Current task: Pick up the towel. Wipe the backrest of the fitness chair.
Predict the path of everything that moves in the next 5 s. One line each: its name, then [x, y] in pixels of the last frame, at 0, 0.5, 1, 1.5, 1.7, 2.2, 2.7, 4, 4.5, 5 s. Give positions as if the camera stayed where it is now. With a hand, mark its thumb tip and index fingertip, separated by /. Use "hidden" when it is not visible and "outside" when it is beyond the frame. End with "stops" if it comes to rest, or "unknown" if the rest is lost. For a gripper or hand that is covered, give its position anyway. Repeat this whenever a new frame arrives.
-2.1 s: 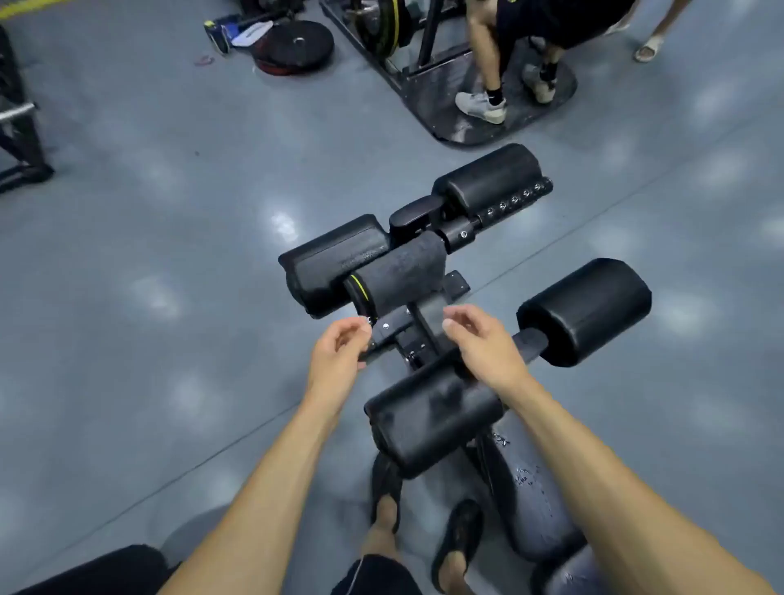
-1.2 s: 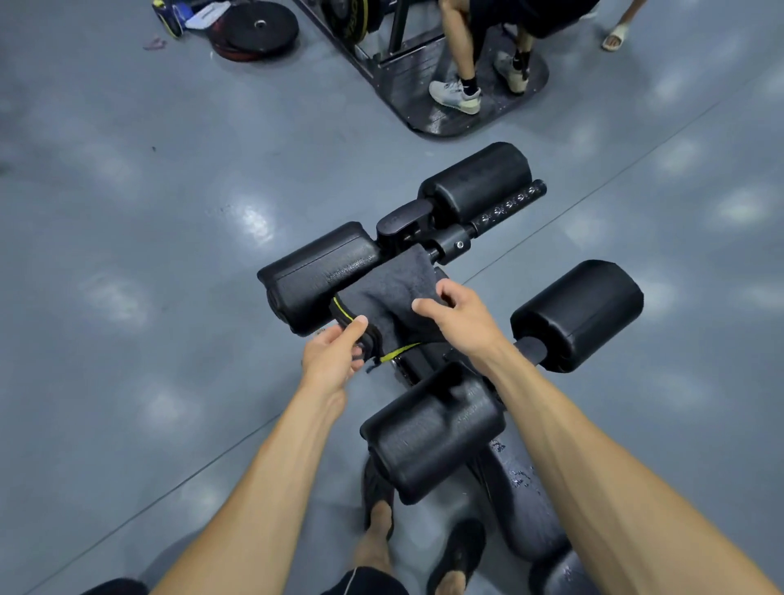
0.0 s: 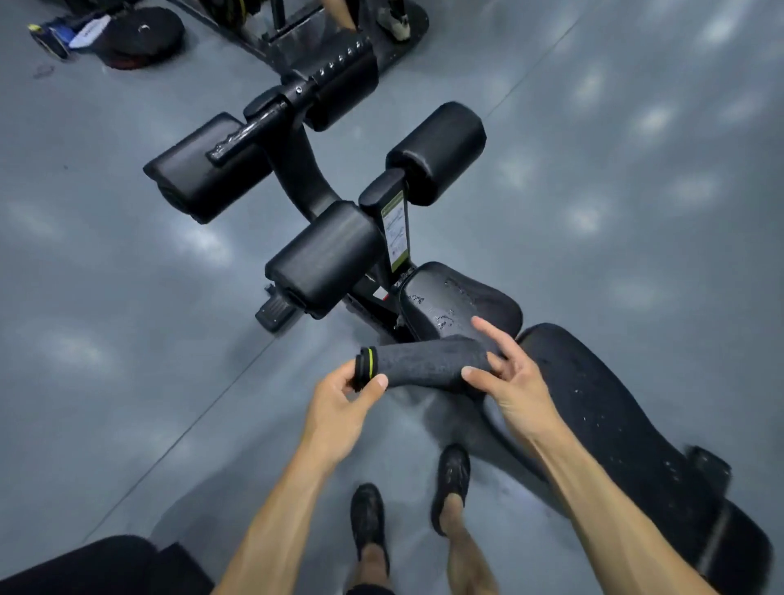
dark gray towel with yellow trim: [424, 364] [490, 459] [527, 488] [483, 443] [473, 431] [474, 447] [480, 467] [499, 382] [486, 402] [490, 387]
left hand: [386, 377]/[386, 362] [462, 471]/[446, 468] [495, 473]/[487, 460] [461, 409]/[463, 403] [453, 399]/[457, 394] [455, 414]/[458, 410] [463, 433]/[466, 429] [439, 385]/[441, 375] [433, 379]/[434, 364] [438, 385]/[440, 371]
right hand: [463, 378]/[467, 330] [514, 475]/[523, 433] [540, 488]/[550, 483] [494, 445]/[488, 430] [484, 442]/[474, 419] [489, 439]/[473, 433] [502, 459]/[482, 449] [474, 384]/[490, 361] [460, 406]/[471, 378] [466, 394]/[480, 367]

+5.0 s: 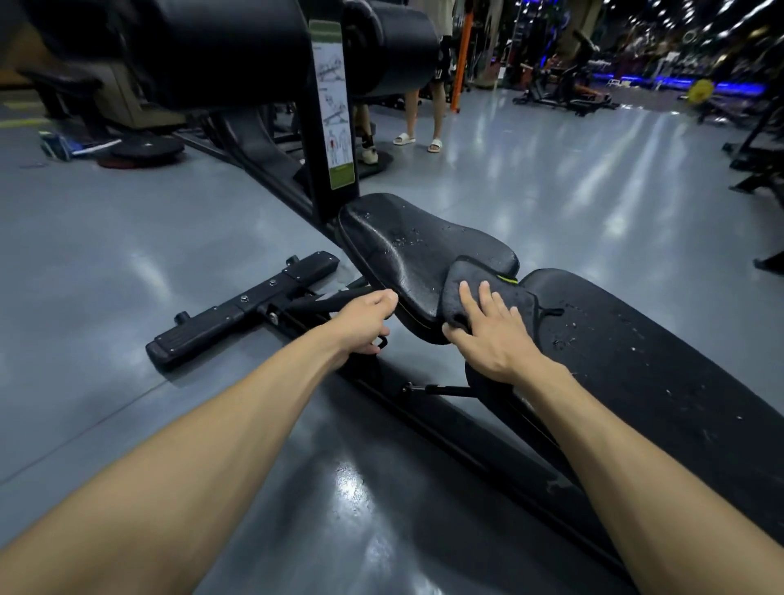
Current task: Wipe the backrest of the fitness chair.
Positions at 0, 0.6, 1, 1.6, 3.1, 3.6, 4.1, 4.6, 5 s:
dark gray towel with yellow trim: [488, 297] [455, 262] [446, 267] [435, 276] [364, 243] [353, 216] [365, 205] [372, 194] [363, 206]
left hand: [393, 289]/[397, 287] [363, 261]/[379, 283] [348, 227]/[356, 255] [351, 246]/[358, 257] [288, 230]/[314, 226] [297, 231]/[318, 230] [293, 227]/[314, 226] [283, 228]/[309, 228] [278, 229]/[307, 230]
right hand: [446, 323]/[465, 281] [409, 286]/[420, 245] [404, 297]/[418, 252] [392, 279]/[413, 263] [350, 278]/[333, 229] [328, 247]/[332, 202] [335, 183]/[365, 199] [321, 206]/[342, 207] [308, 231]/[323, 231]

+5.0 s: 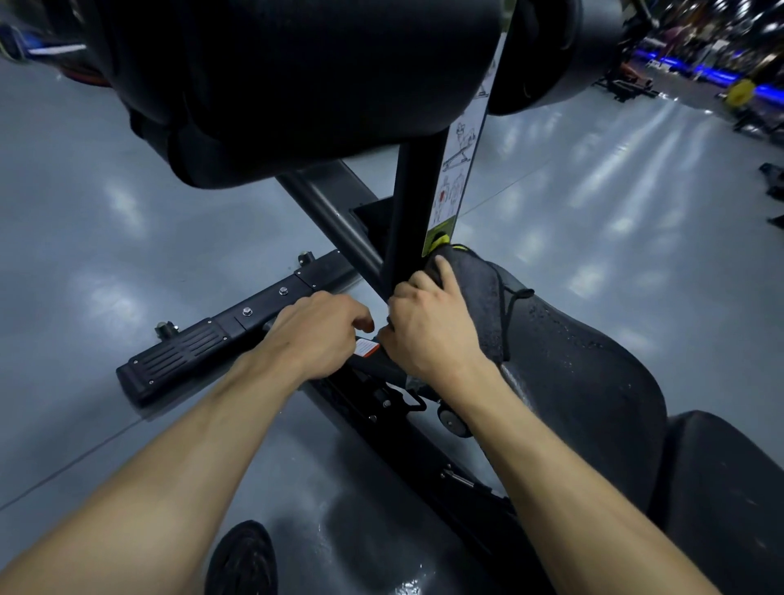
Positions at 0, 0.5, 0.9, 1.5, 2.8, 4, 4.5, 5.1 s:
dark gray towel with yellow trim: [470, 301] [496, 325] [452, 289] [463, 297] [502, 320] [561, 405] [584, 393] [568, 346]
left hand: [338, 320]/[376, 317] [344, 333]/[385, 328] [351, 328]/[386, 323] [338, 313]/[371, 312] [412, 299]/[439, 275] [469, 304]/[486, 294] [482, 289]/[499, 283] [475, 290]/[499, 281]
right hand: [382, 327]/[401, 321] [524, 267]/[488, 268] [406, 302]/[439, 269] [392, 306]/[412, 297] [457, 320]/[482, 267] [508, 445]/[518, 355] [545, 405]/[541, 333] [548, 325]/[529, 297]

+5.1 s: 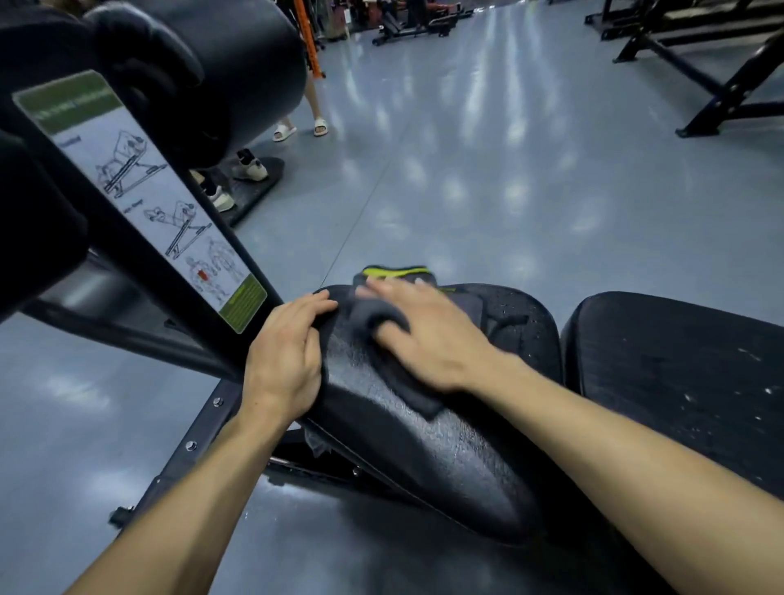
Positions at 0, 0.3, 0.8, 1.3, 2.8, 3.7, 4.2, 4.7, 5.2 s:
dark gray towel with yellow trim: [416, 329] [417, 361] [472, 372] [489, 388] [535, 353] [500, 432] [536, 458] [513, 479] [502, 468]
left hand: [305, 331]/[332, 304] [305, 332]/[332, 303] [317, 324]/[336, 303] [315, 329]/[334, 303] [310, 328]/[333, 299] [554, 563]/[508, 464] [563, 512]/[553, 469] [475, 481]/[471, 456] [458, 438]/[424, 421]
right hand: [379, 327]/[361, 304] [382, 401]/[352, 337] [439, 411]/[399, 342] [454, 432]/[423, 349] [483, 341]/[494, 294] [576, 500]/[545, 433] [604, 450]/[593, 480] [569, 465]/[573, 410] [503, 557]/[486, 440]

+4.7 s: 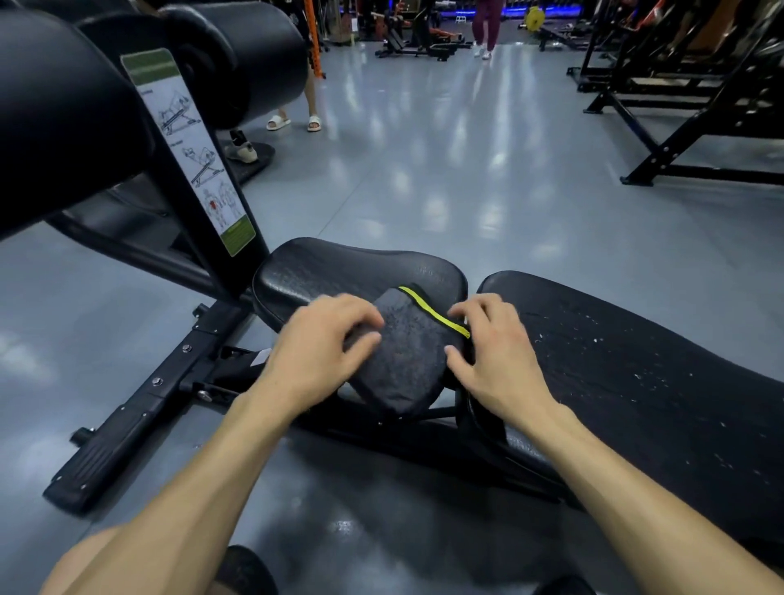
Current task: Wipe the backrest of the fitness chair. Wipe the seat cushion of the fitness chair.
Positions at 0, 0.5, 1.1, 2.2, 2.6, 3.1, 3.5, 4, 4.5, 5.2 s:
dark gray towel with yellow trim: [407, 348] [403, 348] [439, 345] [414, 277] [316, 279] [290, 267] [419, 267] [399, 306] [400, 349] [617, 469]
left hand: [381, 338]/[382, 327] [376, 316]/[357, 309] [334, 263]/[349, 264] [253, 308]/[266, 295] [205, 306]/[231, 291] [209, 278]/[237, 264] [257, 292]/[288, 280] [321, 311]/[354, 304] [333, 323]/[371, 315] [433, 368]/[459, 365]
right hand: [445, 348]/[452, 317] [400, 416]/[397, 334] [445, 310]/[463, 281] [383, 273]/[414, 248] [280, 303]/[286, 249] [257, 286]/[259, 242] [398, 263]/[418, 244] [358, 307]/[398, 264] [377, 382]/[386, 327] [578, 507]/[602, 440]

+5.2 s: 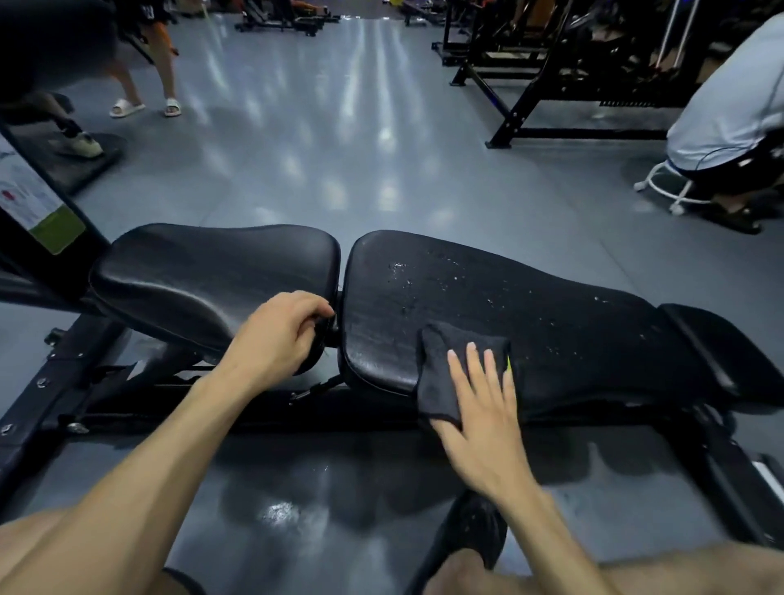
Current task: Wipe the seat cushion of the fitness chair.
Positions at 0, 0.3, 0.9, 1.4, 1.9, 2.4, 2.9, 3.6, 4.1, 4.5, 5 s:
dark gray towel with yellow trim: [466, 371] [456, 363] [449, 359] [453, 364] [472, 365] [460, 356] [404, 337] [368, 274] [369, 248] [367, 253] [367, 275]
left hand: [303, 325]/[328, 317] [294, 311]/[318, 305] [307, 303]/[324, 301] [324, 319]/[336, 314] [328, 320]/[335, 314] [323, 315]/[333, 309] [314, 296]/[327, 295] [295, 282]/[318, 279] [282, 279]/[316, 276] [290, 267]/[320, 270] [296, 263]/[323, 266]
right hand: [438, 408]/[456, 352] [421, 400]/[446, 343] [436, 391]/[448, 330] [476, 367]/[488, 357] [416, 443]/[447, 353] [418, 386]/[432, 348] [365, 375]/[370, 324] [342, 291]/[336, 271] [341, 257]/[342, 239] [343, 265]/[341, 247] [345, 306]/[340, 274]

